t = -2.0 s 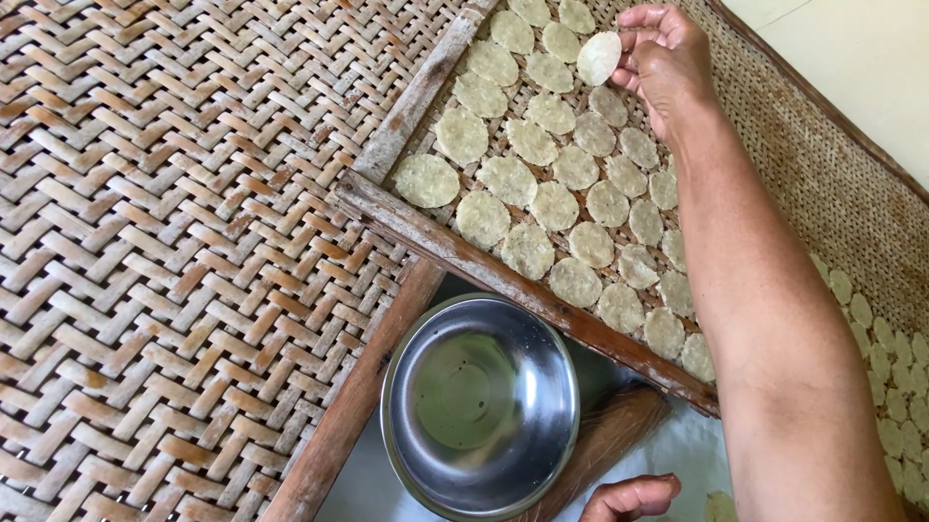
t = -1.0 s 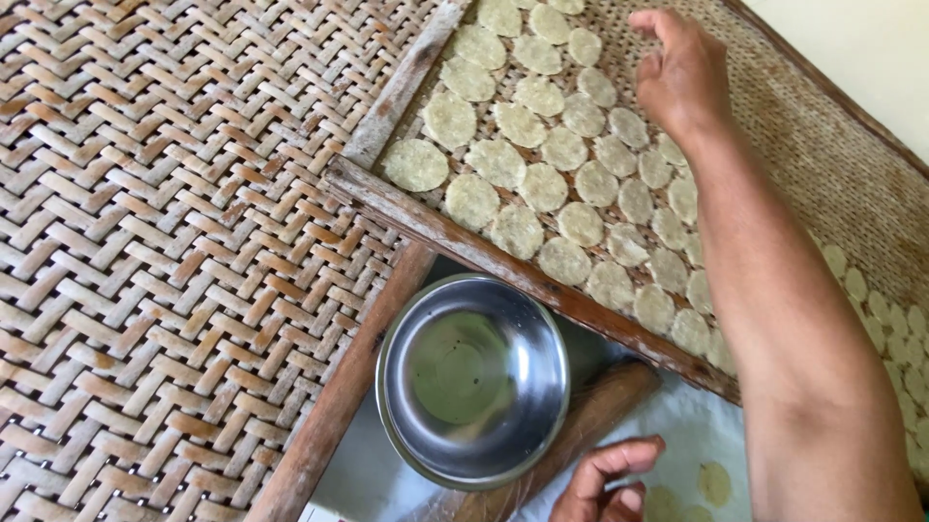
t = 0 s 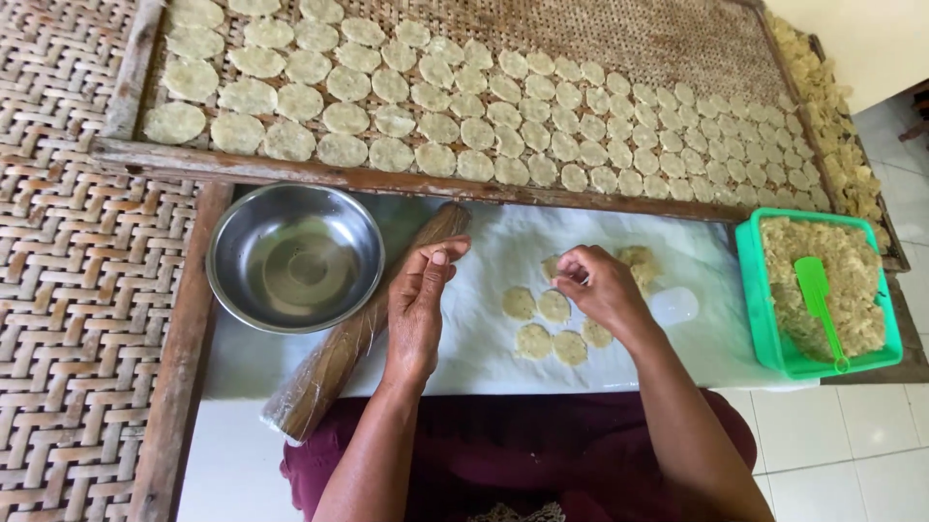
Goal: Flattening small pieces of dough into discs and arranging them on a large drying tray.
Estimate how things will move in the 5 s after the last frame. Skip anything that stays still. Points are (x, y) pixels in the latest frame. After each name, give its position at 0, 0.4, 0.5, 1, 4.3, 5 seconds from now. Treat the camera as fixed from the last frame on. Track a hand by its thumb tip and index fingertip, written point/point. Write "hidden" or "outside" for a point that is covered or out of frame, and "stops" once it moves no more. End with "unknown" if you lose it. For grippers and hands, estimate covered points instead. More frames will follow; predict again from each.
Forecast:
left hand: (438, 253)/(463, 248) (448, 256)/(467, 250) (453, 253)/(471, 249) (456, 256)/(475, 249) (458, 274)/(471, 268) (431, 246)/(470, 249)
right hand: (554, 282)/(561, 269) (551, 285)/(551, 259) (554, 284)/(549, 255) (561, 280)/(554, 245) outside (545, 298)/(544, 288)

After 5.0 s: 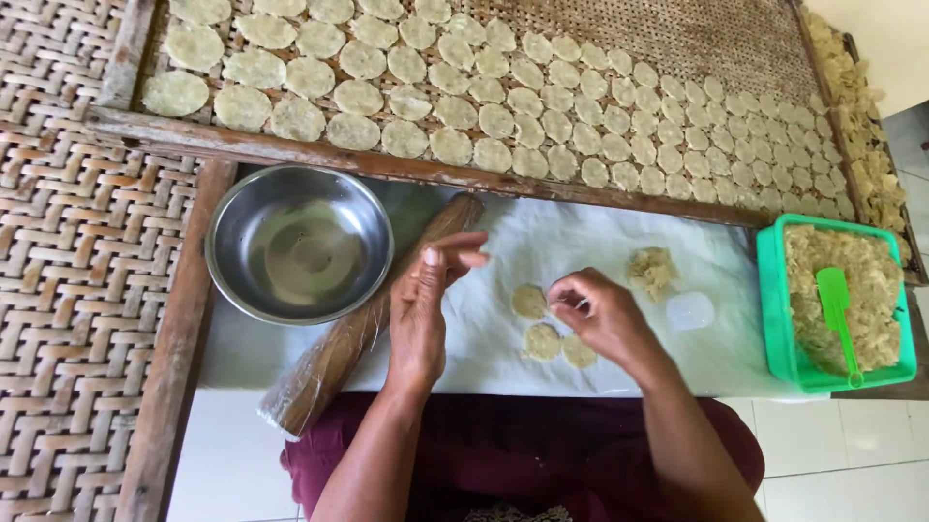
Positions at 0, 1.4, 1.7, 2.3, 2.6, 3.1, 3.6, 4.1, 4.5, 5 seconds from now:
pale flat dough disc: (528, 302) (497, 39) outside outside outside outside outside stops
pale flat dough disc: (559, 301) (559, 301) (559, 301) (559, 301) (559, 301) (559, 301) (559, 301) (559, 301) (562, 279) (578, 283)
left hand: (434, 251)/(476, 255) (465, 250)/(482, 247) (467, 252)/(482, 245) (479, 260)/(491, 257) (478, 259)/(490, 256) (477, 256)/(490, 253) (468, 246)/(478, 236) (480, 233)/(478, 234) (451, 213)/(476, 216) (461, 220)/(477, 218)
right hand: (551, 306)/(551, 295) (524, 30)/(518, 7) outside outside outside outside outside (570, 238)/(563, 231) (555, 295)/(565, 283) (593, 280)/(590, 260)

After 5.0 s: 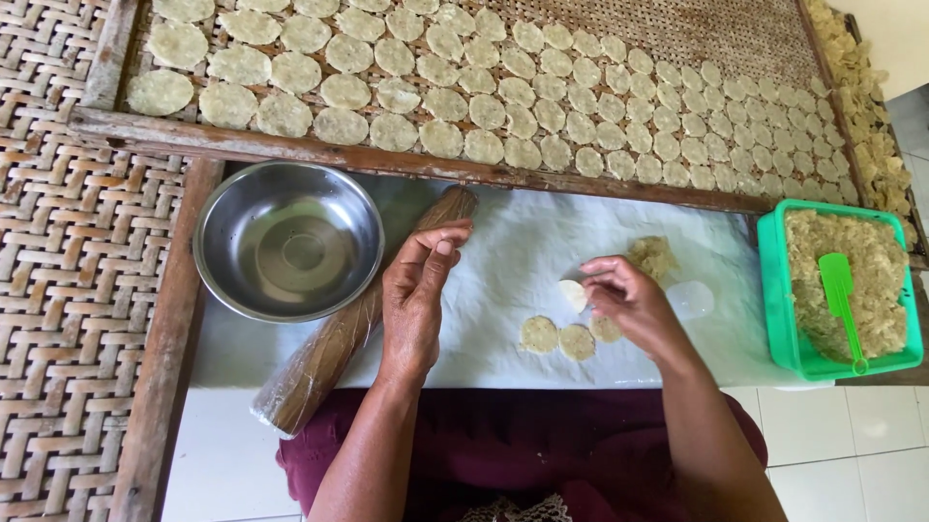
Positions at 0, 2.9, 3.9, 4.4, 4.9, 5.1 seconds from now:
pale flat dough disc: (572, 296) outside outside outside outside hidden
right hand: (587, 293)/(584, 272) outside outside outside outside (493, 60)/(509, 51)

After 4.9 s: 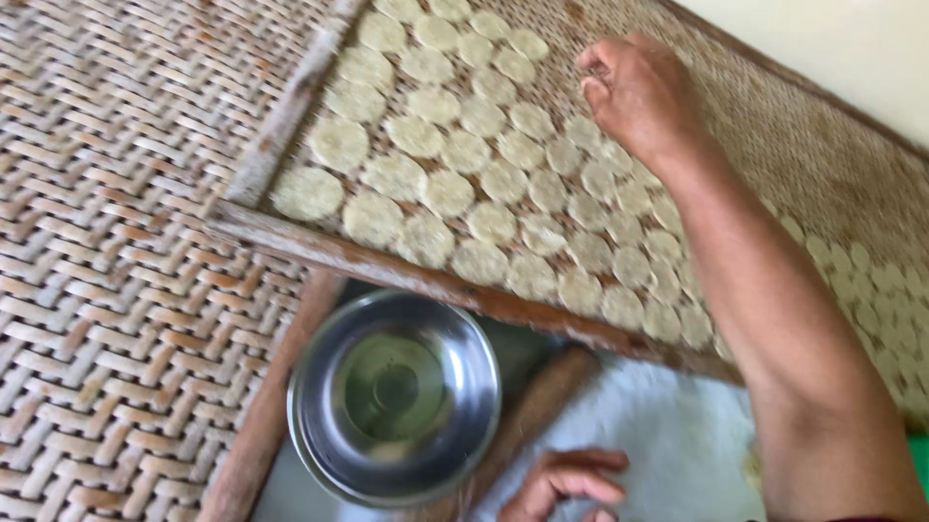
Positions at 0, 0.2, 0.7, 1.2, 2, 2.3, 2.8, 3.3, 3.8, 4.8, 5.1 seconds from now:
pale flat dough disc: hidden outside outside outside outside outside (721, 515) (678, 492) (661, 490) (656, 341) (590, 157)
left hand: outside/(601, 501) outside outside/(634, 510) (633, 510)/(636, 487) (640, 521)/(644, 495) (638, 520)/(644, 497) outside/(653, 487) outside/(687, 489) outside/(703, 514) outside/(651, 471) (633, 509)/(628, 455)
right hand: (595, 95)/(593, 66) (664, 236)/(686, 232) outside outside outside outside outside outside outside (717, 383)/(707, 328) (629, 166)/(627, 131)

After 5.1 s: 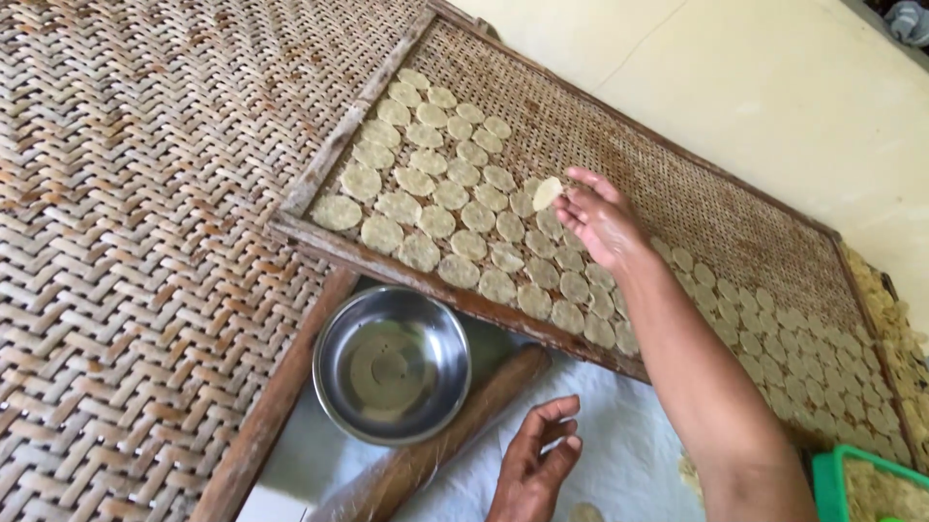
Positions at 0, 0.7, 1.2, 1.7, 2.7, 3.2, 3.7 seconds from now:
pale flat dough disc: (547, 193) (509, 156) (508, 153) (509, 152) hidden hidden hidden
pale flat dough disc: outside outside outside outside outside (633, 517) (633, 511)
left hand: (577, 442)/(575, 406) (572, 443)/(571, 411) (574, 445)/(574, 414) (574, 444)/(579, 415) (597, 432)/(588, 427) (584, 415)/(587, 400) (584, 415)/(586, 398)
right hand: (569, 193)/(568, 171) (527, 151)/(528, 137) (528, 149)/(527, 132) (539, 170)/(525, 140) (667, 461)/(670, 451) outside/(645, 519) (663, 518)/(658, 487)

